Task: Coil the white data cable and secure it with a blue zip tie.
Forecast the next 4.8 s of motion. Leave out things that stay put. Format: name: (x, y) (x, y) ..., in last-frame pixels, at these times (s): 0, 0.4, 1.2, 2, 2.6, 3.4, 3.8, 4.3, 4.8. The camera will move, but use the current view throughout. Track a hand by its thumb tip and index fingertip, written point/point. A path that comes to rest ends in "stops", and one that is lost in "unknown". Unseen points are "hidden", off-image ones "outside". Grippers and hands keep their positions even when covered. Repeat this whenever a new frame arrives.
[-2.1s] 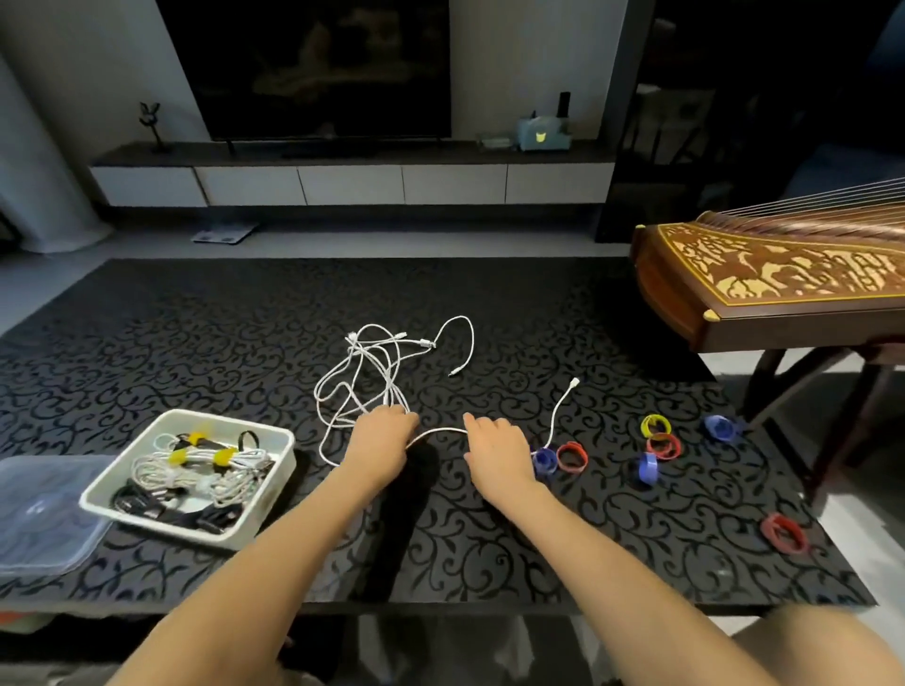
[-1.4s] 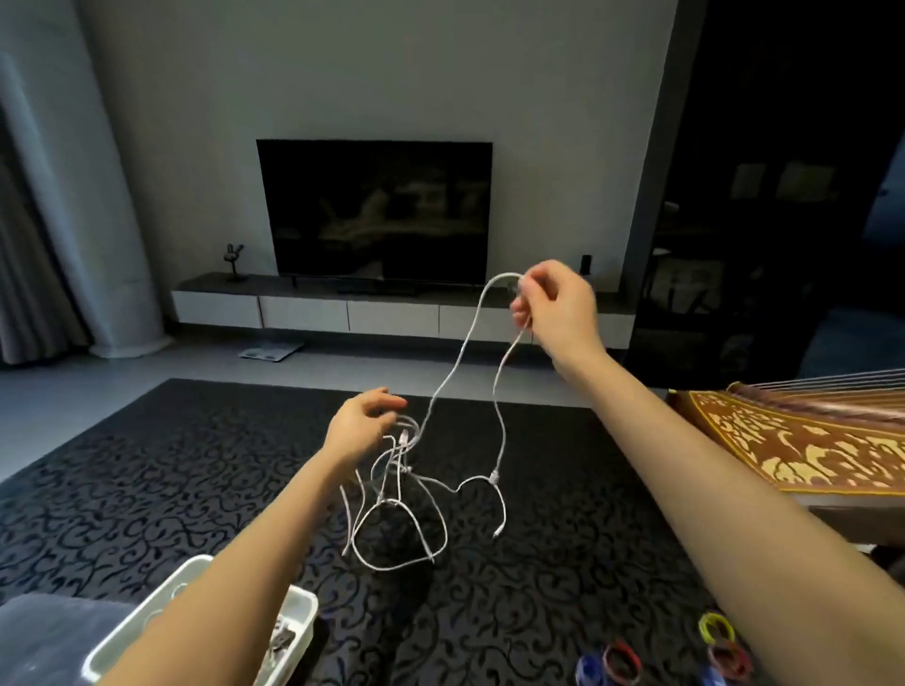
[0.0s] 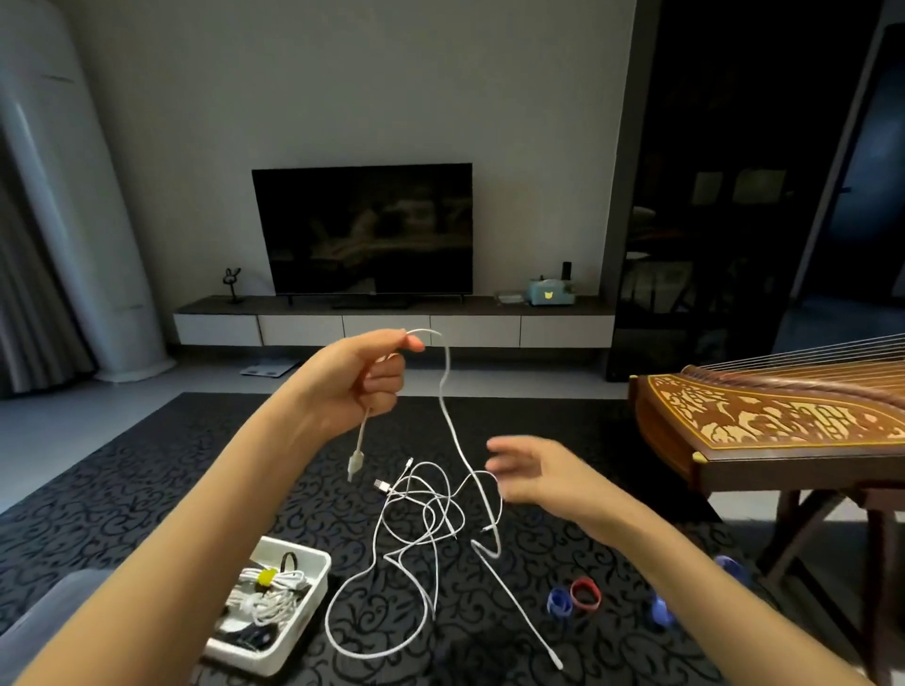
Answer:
white data cable: (444, 389) (485, 430) (387, 440) (485, 494) (417, 455) (456, 486) (421, 486) (426, 490) (448, 474)
left hand: (409, 338)/(421, 349) (443, 339)/(473, 360) (324, 328)/(340, 360) (490, 479)/(492, 492) (408, 478)/(419, 458) (455, 425)/(478, 473) (412, 395)/(424, 432) (426, 391)/(428, 426) (467, 405)/(483, 425)
right hand: (502, 490)/(485, 445) (487, 404)/(475, 424) (512, 513)/(498, 530) (472, 433)/(476, 459) (522, 532)/(524, 548) (458, 502)/(458, 512) (490, 566)/(443, 529) (452, 544)/(440, 541) (453, 483)/(457, 522)

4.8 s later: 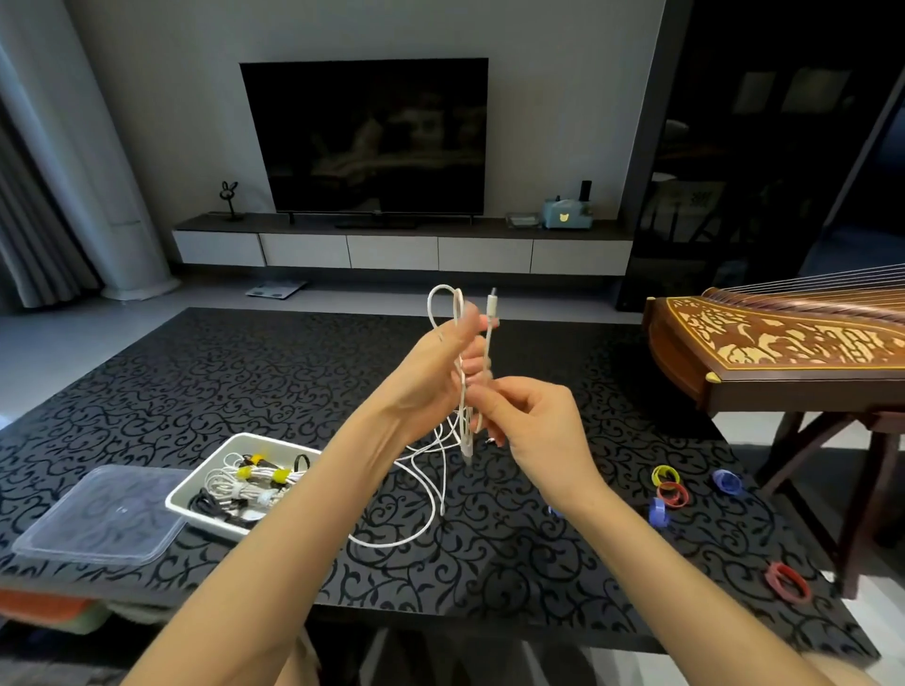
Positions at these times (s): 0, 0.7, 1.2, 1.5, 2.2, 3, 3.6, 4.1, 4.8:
white data cable: (461, 375) (527, 409) (559, 462) (503, 452) (500, 500) (485, 493) (522, 509) (513, 500) (479, 460)
blue cable tie: (552, 511) (552, 511) (552, 511) (560, 504) (536, 489) (542, 470) (582, 447) (548, 451) (562, 444)
left hand: (483, 303)/(498, 328) (526, 428)/(540, 424) (548, 461)/(531, 476) (506, 441)/(514, 467) (533, 483)/(533, 502) (511, 465)/(510, 464) (546, 455)/(548, 470) (547, 473)/(538, 474) (506, 465)/(494, 471)
right hand: (466, 384)/(469, 422) (499, 399)/(506, 392) (573, 439)/(552, 456) (560, 509)/(565, 500) (537, 479)/(529, 488) (573, 469)/(561, 465) (540, 477)/(594, 433) (566, 467)/(559, 466) (613, 457)/(615, 468)

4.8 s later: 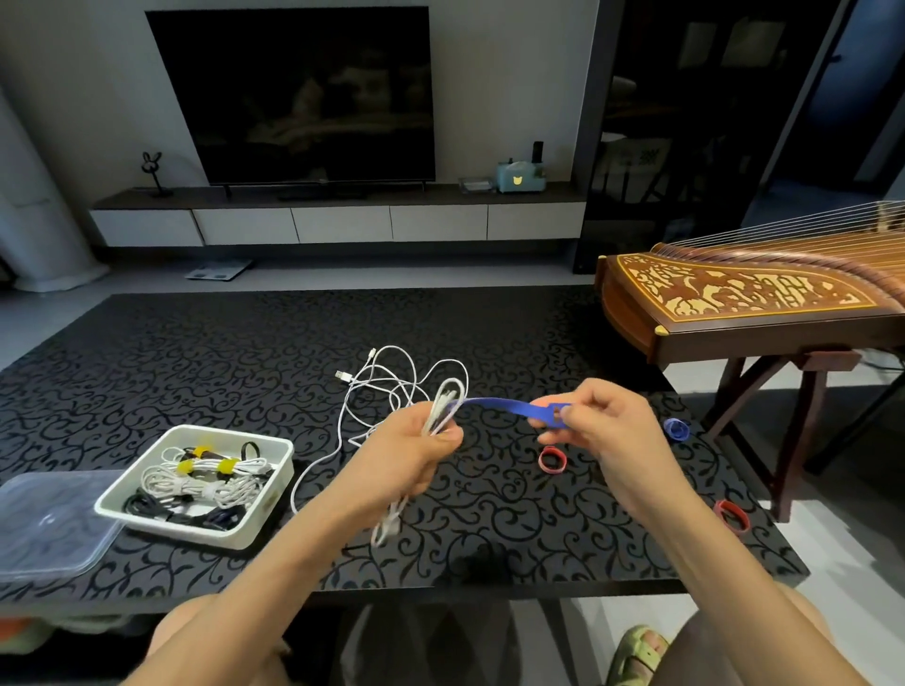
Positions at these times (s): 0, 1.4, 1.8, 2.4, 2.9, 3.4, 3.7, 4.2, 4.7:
white data cable: (428, 431) (464, 441) (481, 431) (480, 422) (515, 518) (509, 509) stops
blue cable tie: (512, 407) (523, 382) (469, 435) (488, 457) (514, 478) (502, 477) (502, 469) (493, 486) (495, 487)
left hand: (457, 434)/(443, 441) (480, 456)/(471, 461) (465, 400)/(485, 460) (473, 397)/(460, 428) (518, 483)/(503, 508) (505, 474)/(492, 502) (499, 469)/(487, 497) stops
right hand: (564, 415)/(565, 426) (537, 381)/(517, 396) (477, 438)/(463, 448) (495, 483)/(504, 474) (526, 467)/(488, 448) (517, 444)/(513, 460) (519, 445)/(516, 459) (501, 457)/(485, 460) (499, 450)/(501, 456)

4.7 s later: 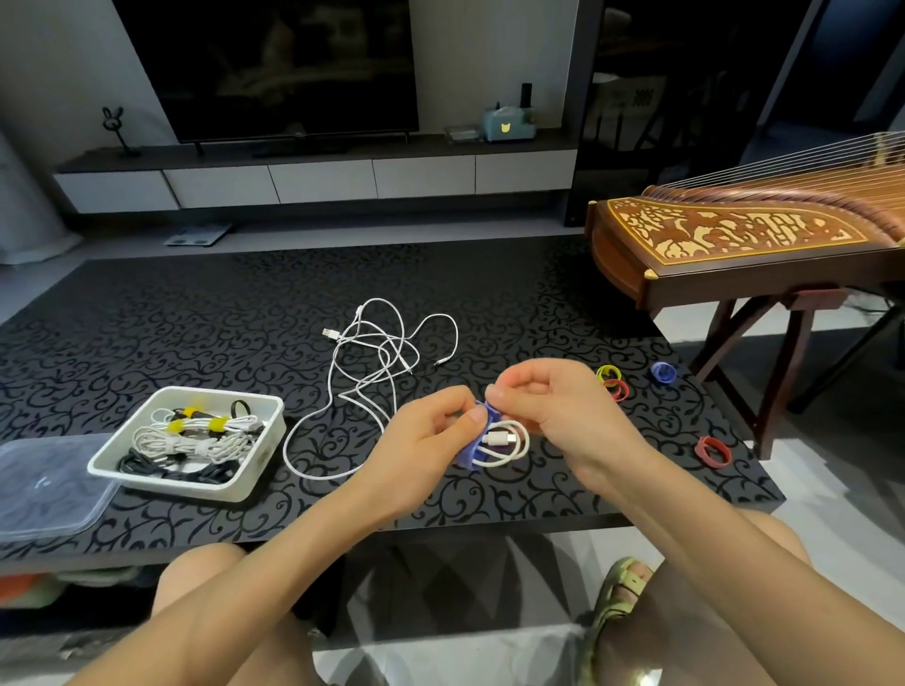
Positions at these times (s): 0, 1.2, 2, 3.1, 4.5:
white data cable: (492, 443) (508, 408) (460, 354) (449, 427) (467, 416)
blue cable tie: (481, 427) (486, 359) (477, 386) (491, 409) (502, 367)
left hand: (483, 409)/(471, 442) (499, 395)/(479, 406) (436, 357)/(439, 392) (470, 372)/(481, 381) (495, 352)/(502, 388)
right hand: (484, 391)/(487, 397) (495, 327)/(482, 326) (506, 410)/(491, 408) (494, 448)/(489, 451) (513, 371)/(491, 380)

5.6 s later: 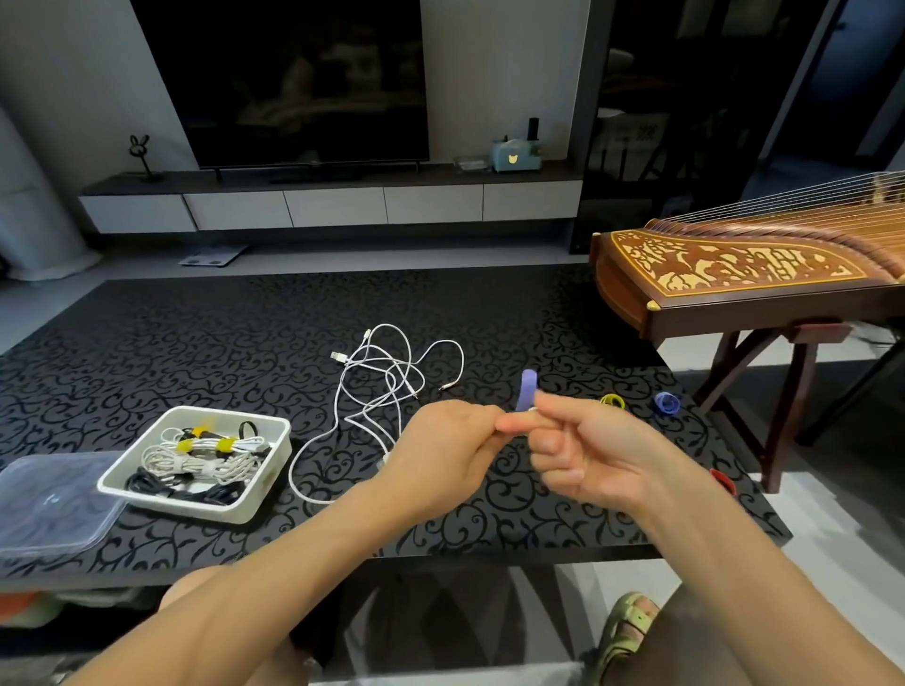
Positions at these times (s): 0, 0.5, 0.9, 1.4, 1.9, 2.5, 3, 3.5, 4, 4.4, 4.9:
white data cable: (516, 418) (471, 457) (466, 456) (529, 384) (536, 394) (530, 393) (494, 404) (491, 402) (478, 419) (448, 411) (501, 427)
blue cable tie: (526, 392) (517, 393) (505, 383) (509, 387) (515, 392) (573, 417) (507, 443) hidden hidden hidden hidden
blue cable tie: (605, 436) (605, 436) (605, 436) (605, 436) (605, 436) (605, 436) (605, 436) (575, 426) (508, 425) (504, 415) (551, 395)
left hand: (505, 424)/(488, 442) (508, 398)/(513, 421) (495, 382)/(502, 403) (489, 402)/(483, 427) (504, 398)/(490, 426) (474, 370)/(466, 402) (497, 384)/(513, 408) (517, 402)/(518, 423) (505, 423)/(507, 445) (475, 410)/(472, 431) (497, 447)/(500, 456)
right hand: (521, 395)/(496, 429) (538, 389)/(513, 401) (520, 390)/(503, 411) (515, 386)/(499, 423) (507, 396)/(500, 437) (574, 405)/(563, 425) (528, 467)/(526, 460) (578, 425)/(573, 439) (510, 416)/(502, 423) (530, 405)/(526, 406) (524, 404)/(525, 389)

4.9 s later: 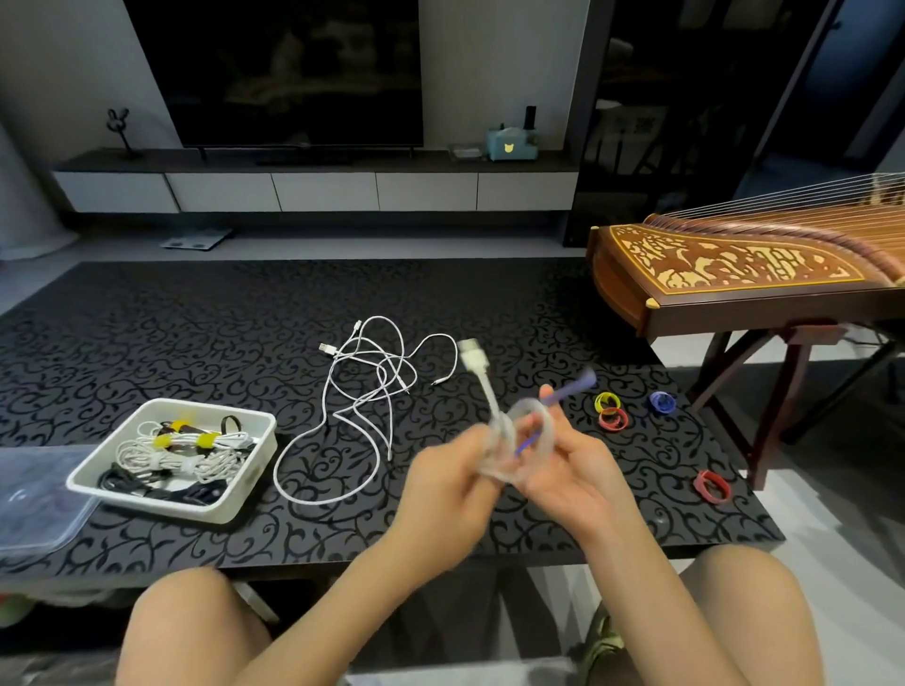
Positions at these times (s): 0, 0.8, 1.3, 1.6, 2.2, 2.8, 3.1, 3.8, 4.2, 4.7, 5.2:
white data cable: (502, 431) (482, 394) (477, 408) (509, 435) (546, 484) (538, 476) (539, 474) (546, 494) (552, 499) (559, 471) (585, 459)
blue cable tie: (554, 399) (480, 392) (469, 432) (489, 443) (528, 467) (520, 451) (522, 448) (528, 478) (535, 483) (546, 427) (556, 415)
left hand: (497, 453)/(501, 463) (471, 396)/(480, 442) (462, 391)/(460, 432) (483, 409)/(487, 460) (528, 454)/(503, 501) (518, 448)/(500, 497) (518, 442)/(496, 494) (531, 451)/(514, 515) (536, 459)/(514, 519) (530, 477)/(516, 513) (561, 456)/(538, 470)
right hand: (526, 407)/(527, 391) (488, 411)/(487, 416) (489, 461)/(486, 467) (525, 451)/(523, 455) (541, 442)/(544, 457) (529, 445)/(528, 452) (524, 438)/(527, 446) (526, 441)/(545, 461) (530, 440)/(551, 469) (557, 348)/(567, 370) (561, 335)/(563, 367)

